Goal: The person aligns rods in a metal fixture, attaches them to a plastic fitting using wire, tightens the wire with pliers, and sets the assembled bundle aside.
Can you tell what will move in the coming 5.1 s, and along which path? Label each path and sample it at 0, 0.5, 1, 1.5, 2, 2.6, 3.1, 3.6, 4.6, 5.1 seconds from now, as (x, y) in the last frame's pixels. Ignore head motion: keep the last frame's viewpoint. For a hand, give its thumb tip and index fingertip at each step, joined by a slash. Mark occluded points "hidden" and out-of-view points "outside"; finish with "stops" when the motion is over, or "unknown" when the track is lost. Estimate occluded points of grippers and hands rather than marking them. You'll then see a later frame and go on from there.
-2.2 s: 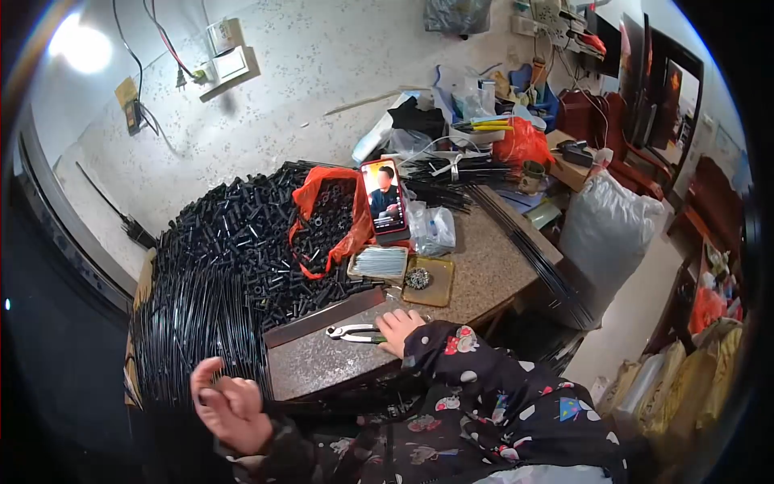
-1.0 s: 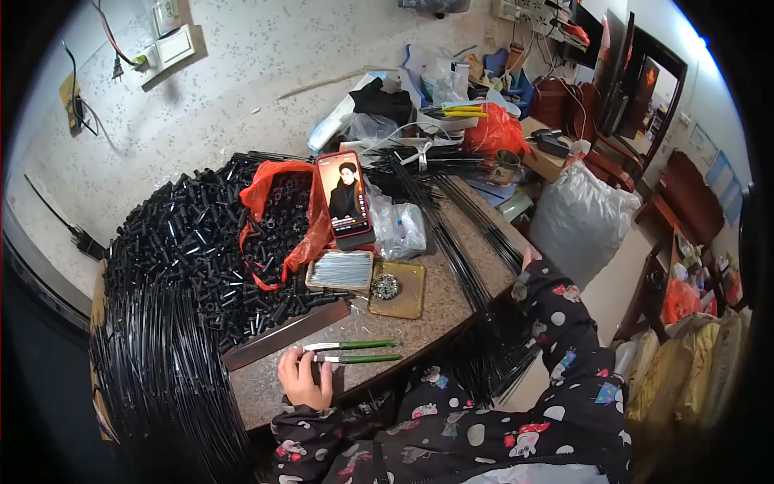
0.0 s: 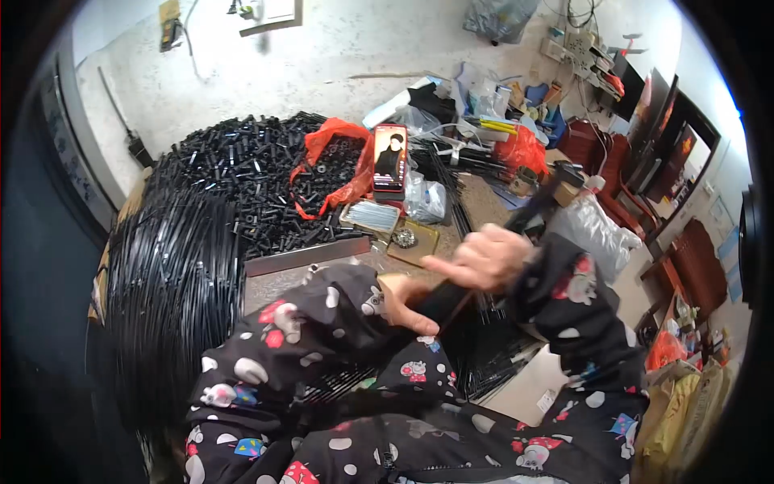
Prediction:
bundle of black rods: (466, 281) (199, 168) (264, 191) (271, 238) (291, 291) (324, 307) (332, 258) (328, 260) (333, 351) (341, 346)
left hand: (434, 326)/(434, 299) (299, 223)/(311, 228) (363, 306)/(374, 303) (364, 320)/(369, 294) (309, 281)/(307, 243) (239, 268)/(237, 254) (237, 145)/(219, 139) (267, 143)/(269, 138) (298, 262)/(293, 253) (296, 216)/(289, 217)
right hand: (469, 264)/(438, 253) (349, 215)/(351, 187) (332, 254)/(300, 207) (311, 255)/(286, 254) (324, 298)/(313, 303) (339, 283)/(331, 282) (351, 269)/(348, 271) (343, 273)/(339, 273) (345, 300)/(339, 298) (354, 295)/(348, 293)

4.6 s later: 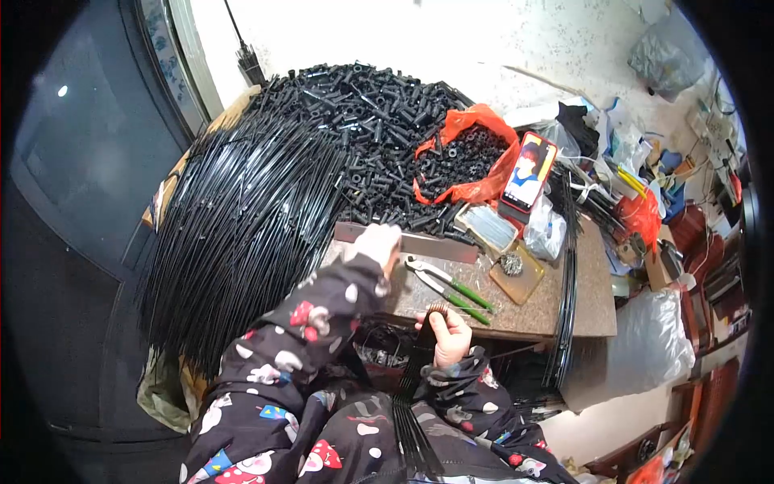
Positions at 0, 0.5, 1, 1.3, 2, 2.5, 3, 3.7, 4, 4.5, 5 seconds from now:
bundle of black rods: (409, 387) (416, 390) (395, 397) (396, 398) (406, 391) (395, 408) (394, 396) (395, 384) stops
black plastic tube fitting: hidden (406, 191) (383, 278) (362, 240) (390, 267) (438, 282) (355, 310) (364, 301) stops
left hand: (397, 249)/(397, 238) (413, 199)/(405, 196) (381, 275)/(380, 269) (371, 242)/(365, 240) (399, 269)/(396, 261) (450, 299)/(452, 307) (383, 322)/(397, 310) (390, 314)/(401, 307) stops
right hand: (433, 315)/(427, 309) (446, 313)/(440, 309) (417, 318)/(413, 312) (430, 314)/(427, 309) (430, 316)/(426, 311) (413, 336)/(409, 328) (416, 326)/(421, 319) (407, 324)/(418, 315) stops

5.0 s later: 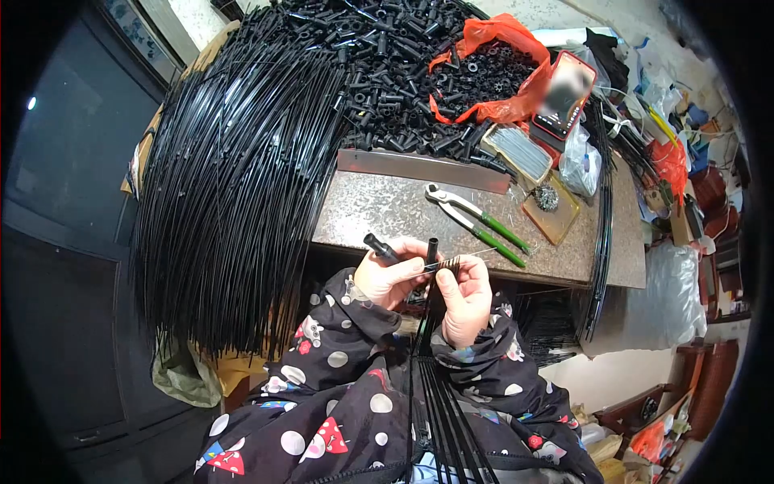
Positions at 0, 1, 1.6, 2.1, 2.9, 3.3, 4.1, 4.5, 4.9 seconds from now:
bundle of black rods: (423, 353) (426, 363) (426, 372) (430, 379) (426, 370) (426, 371) (427, 378) (420, 378) (412, 372)
black plastic tube fitting: (382, 250) (386, 266) (368, 228) (431, 246) (433, 243) (427, 244) (432, 250) (449, 261) (449, 256)
left hand: (420, 262)/(430, 253) (422, 280)/(428, 263) (420, 253)/(434, 226) (437, 260)/(443, 232) (429, 261)/(442, 233) (433, 261)/(426, 245) (437, 266)/(431, 257) (440, 302)/(444, 261) (436, 298)/(441, 267)
right hand: (442, 272)/(453, 261) (437, 283)/(426, 276) (430, 297)/(423, 297) (440, 296)/(433, 297) (433, 290)/(426, 287) (435, 288)/(426, 287) (435, 298)/(432, 295) (444, 293)/(443, 290) (445, 296)/(442, 289)

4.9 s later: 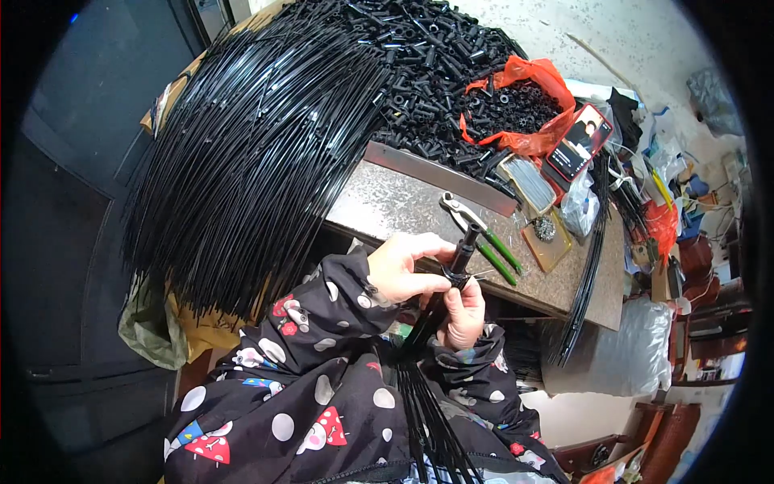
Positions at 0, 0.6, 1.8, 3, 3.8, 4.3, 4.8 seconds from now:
bundle of black rods: (409, 357) (415, 357) (419, 364) (427, 291) (423, 275) stops
black plastic tube fitting: (463, 254) (475, 258) (461, 308) (454, 264) (438, 249) (433, 242) (431, 246)
left hand: (447, 289)/(455, 262) (450, 275)/(450, 274) (438, 310)/(437, 300) (438, 311)/(460, 269) (462, 283)/(446, 274) (449, 278)/(453, 272) (449, 281)/(455, 267)
right hand: (451, 290)/(448, 285) (463, 292)/(456, 279) (449, 325)/(434, 319) (438, 304)/(453, 287) (441, 281)/(468, 258) (442, 287)/(459, 276) (434, 281)/(459, 270)

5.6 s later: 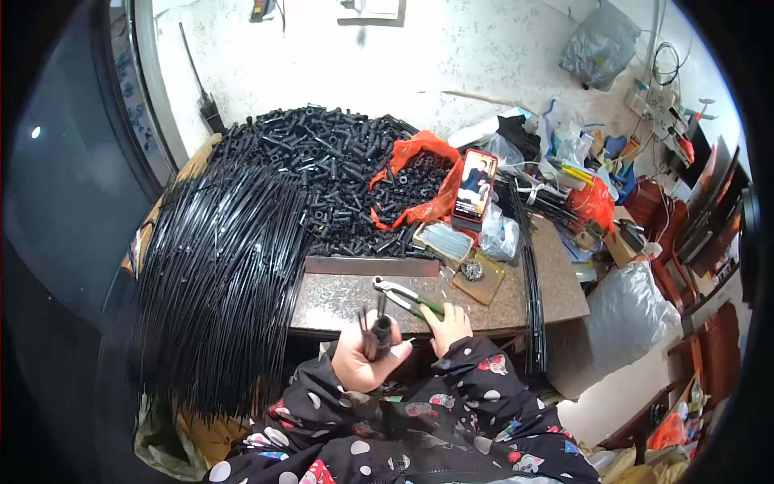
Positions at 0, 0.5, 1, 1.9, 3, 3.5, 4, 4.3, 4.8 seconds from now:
green-handled pliers: (411, 300) (431, 350) (420, 387) (415, 369) (404, 371) (504, 251) (464, 266) (448, 284) (424, 332)
bundle of black rods: (374, 345) (327, 321) (350, 329) (345, 309) (332, 321) (356, 333) (369, 341) (315, 313) (334, 305)
black plastic tube fitting: (382, 333) (329, 293) (366, 307) (375, 281) (338, 297) (365, 323) (378, 334) (310, 296) (336, 289)
left hand: (407, 348)/(393, 342) (383, 367)/(341, 272) (399, 386)/(379, 295) (390, 373)/(374, 280) (386, 324)/(366, 302) (401, 354)/(383, 341) (408, 357)/(396, 342) (352, 326)/(342, 312) (352, 322)/(350, 293)
right hand: (428, 343)/(426, 310) (466, 393)/(476, 376) (450, 418)/(425, 418) (418, 419)/(404, 386) (398, 398)/(396, 384) (426, 331)/(432, 306) (411, 337)/(412, 317) (462, 328)/(464, 311) (462, 376)/(465, 354)

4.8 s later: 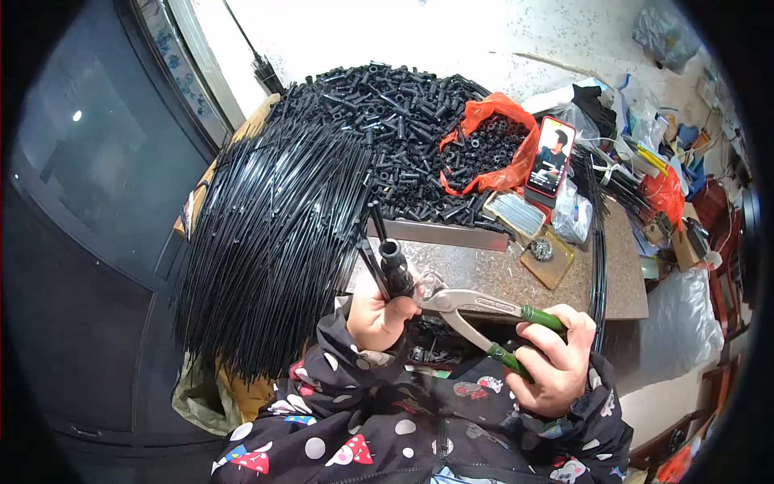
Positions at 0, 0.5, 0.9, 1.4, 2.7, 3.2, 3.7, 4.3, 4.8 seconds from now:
green-handled pliers: (486, 321) (468, 346) (503, 311) (471, 360) (478, 348) (479, 348) (535, 227) (594, 217) (578, 277)
bundle of black rods: (391, 284) (363, 296) (387, 286) (397, 280) (421, 279) (456, 270) (456, 266) (457, 285) (475, 311)
black plastic tube fitting: (394, 266) (357, 274) (387, 251) (416, 254) (439, 256) (470, 256) (463, 260) (464, 279) (495, 294)
left hand: (408, 309)/(410, 271) (382, 313)/(396, 287) (402, 287)/(411, 287) (407, 299)/(424, 272) (471, 344)/(457, 259) (498, 297)/(473, 274) (506, 289)/(489, 254) (495, 306)/(490, 273) (521, 339)/(504, 272)
right hand: (517, 376)/(526, 354) (501, 388)/(503, 379) (553, 340)/(553, 337) (507, 388)/(495, 402) (476, 386)/(469, 357) (464, 390)/(459, 384) (546, 255)/(551, 240) (564, 243)/(571, 239) (501, 320)/(522, 301)

